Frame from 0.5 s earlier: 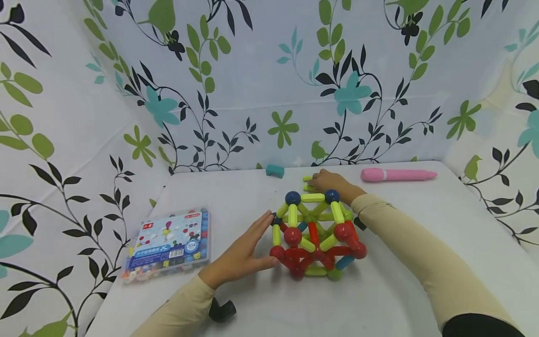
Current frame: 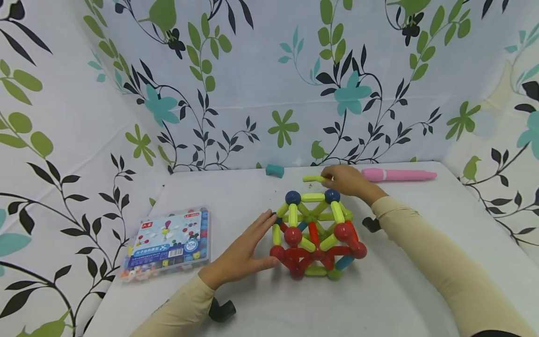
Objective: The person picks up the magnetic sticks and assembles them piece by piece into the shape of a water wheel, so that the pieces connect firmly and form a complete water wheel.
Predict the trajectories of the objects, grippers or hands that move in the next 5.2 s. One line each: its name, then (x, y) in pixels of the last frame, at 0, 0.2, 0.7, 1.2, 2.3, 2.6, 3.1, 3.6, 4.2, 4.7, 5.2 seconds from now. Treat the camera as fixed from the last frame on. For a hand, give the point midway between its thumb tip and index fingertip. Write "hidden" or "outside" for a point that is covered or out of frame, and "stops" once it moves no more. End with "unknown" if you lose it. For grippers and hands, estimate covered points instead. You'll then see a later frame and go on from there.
yellow-green magnetic stick: (319, 179) (334, 169) (318, 229) (314, 233) (322, 234) stops
yellow-green magnetic stick: (308, 179) (308, 179) (308, 179) (308, 179) (313, 183) (314, 183) (315, 161) (267, 234) (269, 252) hidden hidden
left hand: (275, 237) (276, 239) (281, 250) (283, 250) (272, 238) (272, 238) (273, 237) (273, 237) (271, 237) (271, 237) (274, 242)
right hand: (317, 182) (327, 175) (315, 233) (313, 237) (304, 183) (310, 186) (310, 165) (272, 234) (280, 256) (287, 259) (287, 261)

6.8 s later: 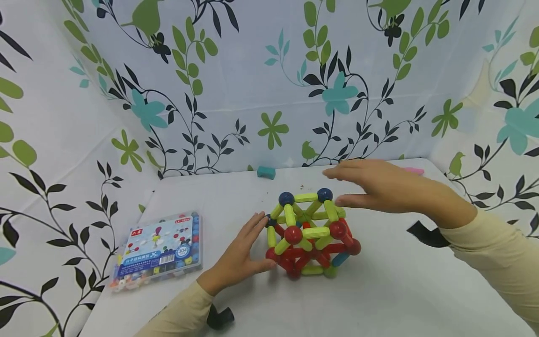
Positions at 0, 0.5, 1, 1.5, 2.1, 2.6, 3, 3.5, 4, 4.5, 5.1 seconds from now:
magnetic stick-and-ball water wheel: (311, 235) (310, 235) (307, 227) stops
yellow-green magnetic stick: (316, 232) (316, 232) (313, 216) (304, 206) stops
yellow-green magnetic stick: (282, 246) (282, 246) (281, 230) (280, 221) stops
left hand: (269, 239) (268, 239) (270, 224) (275, 227) (273, 226) (271, 223) (272, 221) (273, 216) (272, 217) (273, 218) (267, 209)
right hand: (324, 196) (340, 226) (333, 216) (325, 217) (329, 214) (330, 210) (327, 210) (323, 209) (321, 205) (325, 206) (326, 206)

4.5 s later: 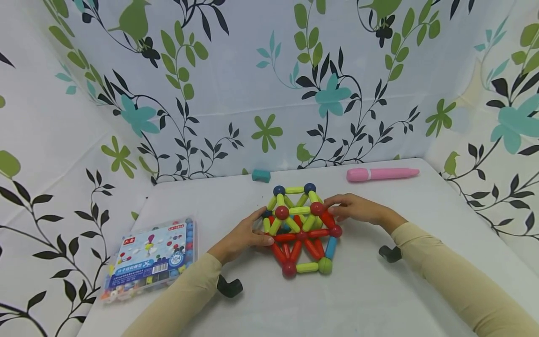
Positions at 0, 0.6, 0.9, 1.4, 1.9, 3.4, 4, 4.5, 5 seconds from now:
left hand: (267, 222) (261, 213) (260, 214) (260, 215) (260, 215) (260, 218) (264, 224) stops

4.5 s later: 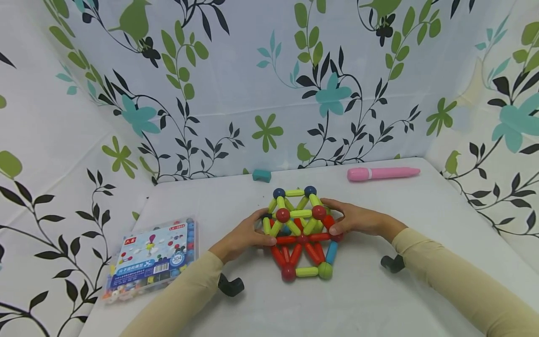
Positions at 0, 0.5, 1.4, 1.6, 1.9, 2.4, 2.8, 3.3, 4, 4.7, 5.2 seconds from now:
magnetic stick-and-ball water wheel: (302, 233) (301, 233) (300, 233) (300, 233) (301, 233) (302, 232) (302, 231) (301, 229) (299, 220) stops
yellow-green magnetic stick: (301, 213) (300, 213) (299, 212) (299, 210) (300, 207) (299, 201) (300, 199) (298, 197) (296, 191) stops
yellow-green magnetic stick: (275, 228) (275, 227) (274, 226) (274, 224) (275, 222) (276, 215) (276, 213) (275, 210) (273, 206) (273, 201) (274, 201)
left hand: (269, 223) (268, 222) (268, 221) (269, 220) (269, 219) (270, 220) (271, 219) (270, 216) (265, 205) stops
right hand: (318, 215) (318, 215) (317, 215) (317, 214) (316, 212) (316, 209) (315, 208) (313, 205) (313, 200) (313, 196) (312, 192)

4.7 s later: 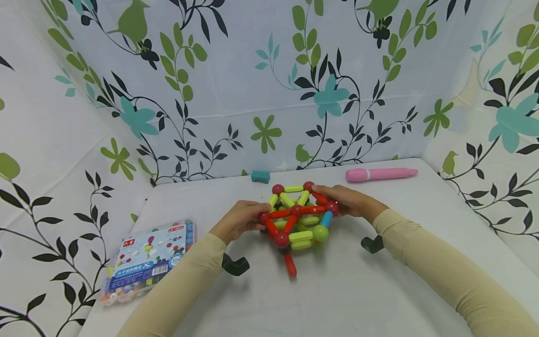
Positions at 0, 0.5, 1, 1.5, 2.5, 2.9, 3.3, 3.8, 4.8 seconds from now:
left hand: (266, 209) (266, 209) (266, 210) (266, 209) (256, 210) (269, 250) (289, 268) stops
right hand: (312, 196) (311, 193) (303, 220) (307, 240) stops

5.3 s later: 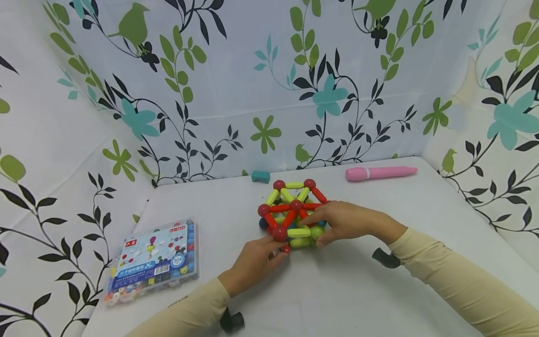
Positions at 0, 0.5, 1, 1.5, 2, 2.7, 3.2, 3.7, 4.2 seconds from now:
left hand: (283, 252) (281, 248) (279, 236) (274, 235) (264, 209) (264, 209) (256, 199) (262, 202) (261, 202)
right hand: (304, 236) (303, 234) (303, 234) (303, 234) (304, 233) (304, 232) (320, 196) (318, 202) (317, 201)

